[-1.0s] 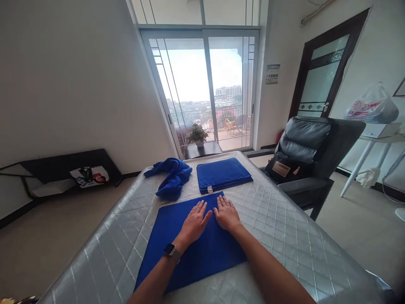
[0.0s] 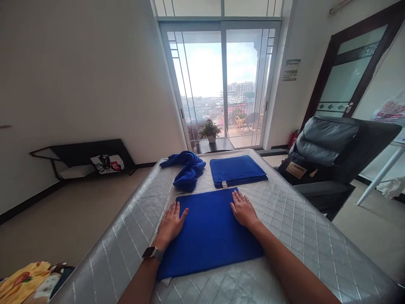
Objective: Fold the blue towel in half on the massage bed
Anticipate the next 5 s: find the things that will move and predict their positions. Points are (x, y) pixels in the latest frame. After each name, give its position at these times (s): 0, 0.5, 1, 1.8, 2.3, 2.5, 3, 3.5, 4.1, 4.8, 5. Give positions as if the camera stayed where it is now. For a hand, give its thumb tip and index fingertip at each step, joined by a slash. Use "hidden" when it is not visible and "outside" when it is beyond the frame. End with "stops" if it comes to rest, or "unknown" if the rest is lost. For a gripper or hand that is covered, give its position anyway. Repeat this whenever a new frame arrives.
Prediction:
left hand: (187, 210)/(178, 203) (189, 212)/(178, 203) (235, 214)/(228, 202) (190, 225)/(182, 213) (188, 225)/(181, 213) (198, 229)/(192, 213) (241, 233)/(236, 215) (189, 255)/(182, 233) (189, 258)/(181, 235) (247, 256)/(242, 231) (242, 256)/(238, 231)
right hand: (231, 203)/(233, 193) (228, 211)/(234, 199) (230, 213)/(234, 200) (228, 211)/(234, 199) (234, 231)/(239, 215) (234, 230)/(238, 215) (238, 233)/(238, 215) (235, 231)/(238, 215) (240, 252)/(243, 232) stops

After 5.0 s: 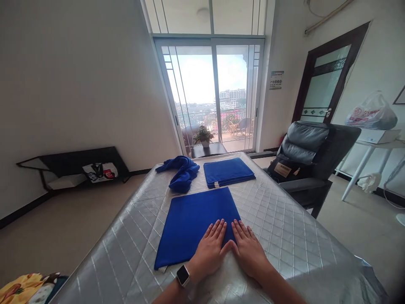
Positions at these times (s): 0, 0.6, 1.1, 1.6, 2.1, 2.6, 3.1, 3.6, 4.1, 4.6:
left hand: (230, 243)/(228, 223) (182, 255)/(173, 237) (182, 254)/(172, 237) (182, 255)/(171, 238) (181, 256)/(171, 238) (229, 222)/(224, 209) (195, 221)/(189, 210) (181, 223)/(173, 213) stops
right hand: (230, 240)/(231, 224) (228, 240)/(231, 224) (229, 240)/(231, 224) (222, 215)/(225, 204) unknown

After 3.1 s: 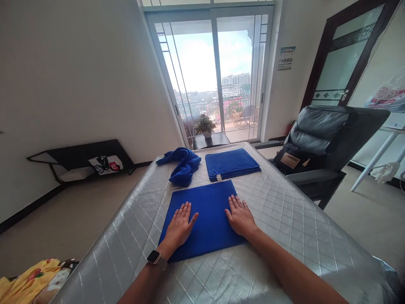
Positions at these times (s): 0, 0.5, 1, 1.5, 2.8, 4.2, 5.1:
left hand: (197, 216)/(191, 204) (182, 218)/(175, 207) (181, 218)/(175, 207) (180, 218)/(174, 208) (187, 202)/(177, 196) (225, 189)/(220, 184) (190, 194)/(183, 189)
right hand: (226, 209)/(230, 198) (226, 209)/(230, 197) (222, 195)/(226, 186) (223, 195)/(226, 186) (223, 196)/(226, 187) (223, 189)/(225, 181) (222, 188)/(226, 180)

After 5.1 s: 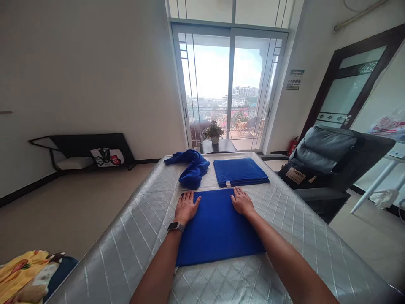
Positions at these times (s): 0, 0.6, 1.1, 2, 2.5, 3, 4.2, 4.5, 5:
left hand: (200, 197)/(192, 191) (199, 198)/(192, 191) (193, 196)/(186, 189) (193, 215)/(186, 205) (194, 215)/(186, 205) (194, 217)/(185, 206) (184, 246)/(179, 227) (200, 245)/(195, 225) (238, 263)/(239, 236)
right hand: (232, 195)/(235, 188) (232, 203)/(235, 194) (232, 203)/(235, 194) (233, 203)/(235, 194) (234, 203)/(235, 193) (236, 217)/(239, 206) (238, 218)/(240, 205) (244, 249)/(244, 230) (247, 253)/(246, 234)

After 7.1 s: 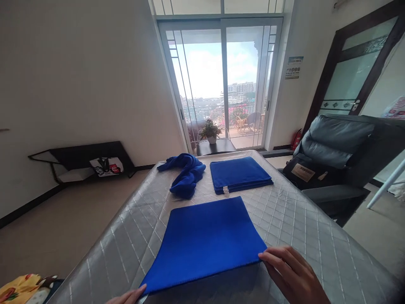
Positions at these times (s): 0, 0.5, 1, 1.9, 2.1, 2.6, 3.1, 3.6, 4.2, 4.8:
folded blue towel: (208, 239) (217, 290) outside (238, 170) stops
right hand: (271, 266)/(259, 257) (334, 294)/(326, 281) outside/(385, 245) (265, 173)/(263, 172) (266, 177)/(264, 176) (268, 178)/(266, 178) (269, 179)/(265, 178) (270, 182)/(268, 181) stops

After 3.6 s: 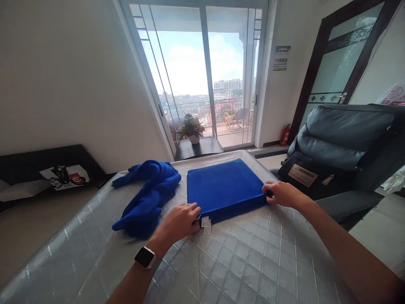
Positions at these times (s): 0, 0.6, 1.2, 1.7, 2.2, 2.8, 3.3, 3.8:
folded blue towel: (223, 184) (223, 185) (223, 187) (223, 187) (219, 173) stops
crumpled blue towel: (144, 209) (144, 209) (144, 209) (144, 209) (144, 209) (143, 207) (137, 211) (137, 216)
left hand: (194, 217)/(196, 219) (199, 223)/(198, 218) (195, 223)/(192, 224) (212, 231)/(218, 209) (210, 233)/(212, 232) (157, 205)/(156, 192) (141, 195)/(144, 197) (126, 182)/(134, 186)
right hand: (268, 196)/(264, 195) (268, 201)/(264, 197) (270, 202)/(268, 199) (259, 215)/(245, 199) (233, 219)/(226, 197) (215, 211)/(210, 197) (214, 196)/(211, 185) (214, 188)/(211, 184)

